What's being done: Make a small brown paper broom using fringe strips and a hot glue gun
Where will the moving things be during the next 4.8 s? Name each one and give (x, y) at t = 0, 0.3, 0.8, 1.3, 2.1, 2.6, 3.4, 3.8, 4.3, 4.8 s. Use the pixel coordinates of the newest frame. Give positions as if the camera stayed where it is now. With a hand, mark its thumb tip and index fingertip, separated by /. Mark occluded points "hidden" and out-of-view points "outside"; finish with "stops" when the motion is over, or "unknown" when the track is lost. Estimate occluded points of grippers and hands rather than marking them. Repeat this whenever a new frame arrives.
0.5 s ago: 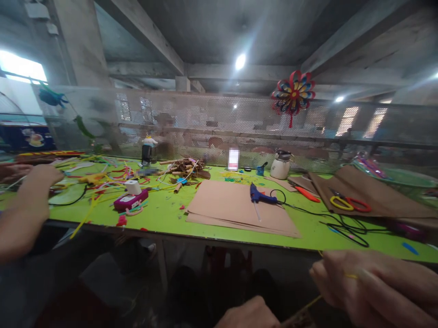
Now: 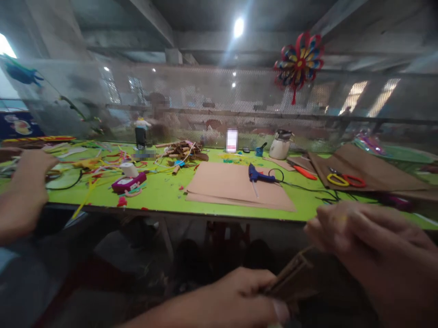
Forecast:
folded brown paper strip bundle: (291, 281) (285, 280) (283, 275) (285, 276) (281, 273) (286, 284) (248, 240) (230, 255) (226, 249) (230, 231)
yellow string: hidden (298, 238) (298, 239) (302, 244) (308, 240) (320, 240) hidden hidden hidden (217, 277)
left hand: (287, 304)/(294, 318) (273, 272)/(289, 313) (267, 263)/(280, 312) (269, 287)/(276, 313) (264, 280)/(274, 311) (268, 293)/outside (237, 242)/(257, 257) (229, 242)/(246, 264) (224, 240)/(233, 266) (238, 251)/(239, 225)

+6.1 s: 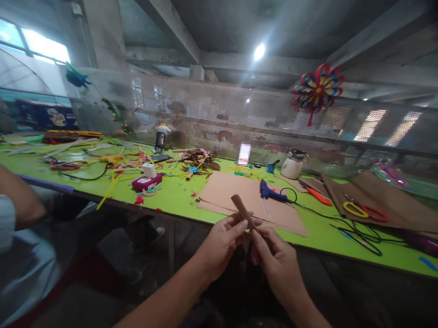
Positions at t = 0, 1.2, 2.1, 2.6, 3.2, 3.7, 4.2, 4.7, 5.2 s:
folded brown paper strip bundle: (243, 212) (248, 234) (253, 229) (265, 232) (271, 236) (277, 245) (277, 249) (272, 248) (274, 258)
left hand: (250, 223)/(255, 220) (250, 229)/(256, 238) (248, 240)/(253, 234) (259, 240)/(266, 242) (267, 249)/(274, 255) (271, 256)/(282, 262) (273, 264)/(283, 248) (267, 257)/(265, 269) (275, 272)/(270, 282)
right hand: (255, 236)/(250, 234) (254, 245)/(255, 246) (250, 232)/(246, 235) (265, 235)/(258, 234) (269, 241)/(264, 246) (276, 250)/(267, 248) (274, 255)/(267, 244) (270, 257)/(268, 245) (279, 245)/(275, 255)

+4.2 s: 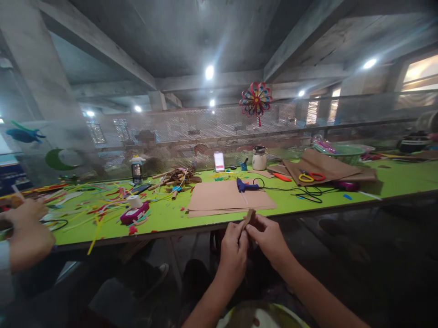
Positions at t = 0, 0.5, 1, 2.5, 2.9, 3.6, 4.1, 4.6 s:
folded brown paper strip bundle: (248, 221) (246, 223) (249, 229) (214, 173) (218, 178) (226, 185) (226, 186) (222, 185)
left hand: (247, 231)/(252, 219) (245, 231)/(247, 241) (250, 237)/(252, 248) (216, 173)/(218, 177) (219, 178)/(222, 182) (227, 190)/(229, 190) (227, 187)/(230, 191) (223, 187)/(225, 191)
right hand: (247, 226)/(242, 222) (244, 229)/(244, 223) (248, 218)/(250, 227) (236, 191)/(245, 197) (232, 194)/(233, 196) (227, 175)/(228, 176) (227, 178)/(228, 177) (238, 183)/(239, 188)

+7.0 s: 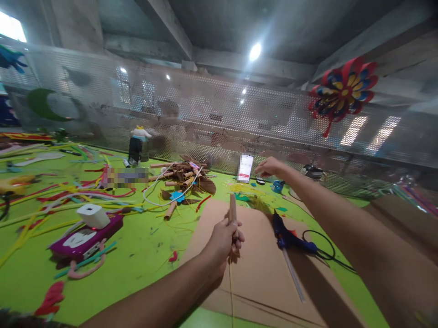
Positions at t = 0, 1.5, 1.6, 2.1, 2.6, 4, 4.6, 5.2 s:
folded brown paper strip bundle: (233, 216) (243, 222) (242, 223) (241, 224) (240, 220) (261, 237) (266, 233) (252, 210)
yellow string: (231, 292) (238, 308) (239, 309) (240, 319) (236, 319) (241, 323) (245, 304) (244, 286)
yellow string: hidden (253, 211) (247, 217) (241, 229) (241, 233) (262, 232) (270, 225) (253, 204)
left hand: (239, 221)/(239, 224) (247, 232)/(252, 234) (247, 232)/(251, 233) (243, 231)/(249, 229) (241, 228)/(248, 226) (268, 238)/(271, 255) (267, 239)/(274, 249) (256, 220)/(260, 224)
right hand: (253, 167)/(254, 167) (250, 196)/(252, 204) (248, 213)/(250, 223) (245, 262)/(243, 276) (249, 292)/(252, 313) (267, 213)/(265, 214) (280, 213)/(268, 200) (252, 232)/(251, 247)

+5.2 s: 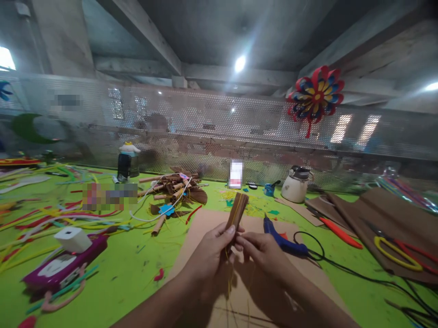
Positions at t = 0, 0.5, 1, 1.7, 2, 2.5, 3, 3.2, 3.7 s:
folded brown paper strip bundle: (235, 219) (226, 217) (237, 227) (256, 241) (254, 241) (237, 230) stops
yellow string: (227, 301) (223, 290) (228, 309) outside (241, 327) (231, 313) (229, 317) (231, 314) (231, 311)
yellow string: (237, 212) (227, 211) (239, 221) (256, 237) (256, 237) (238, 224) (236, 225) stops
blue hot glue gun: (281, 241) (281, 241) (281, 241) (281, 241) (281, 241) (281, 241) (281, 241) (286, 238) (289, 229)
left hand: (239, 228)/(244, 232) (231, 224)/(235, 227) (240, 232)/(245, 240) (258, 254)/(263, 262) (258, 254)/(262, 260) (243, 243)/(245, 244) (240, 237)/(240, 249) (242, 241)/(241, 252) (241, 240)/(242, 248)
right hand: (239, 241)/(239, 256) (226, 292)/(222, 295) (261, 220)/(257, 215) (262, 215)/(260, 221) (262, 214)/(259, 220) (266, 221)/(269, 233) (292, 232)/(285, 235) (290, 245)/(280, 240) (286, 241)/(280, 231)

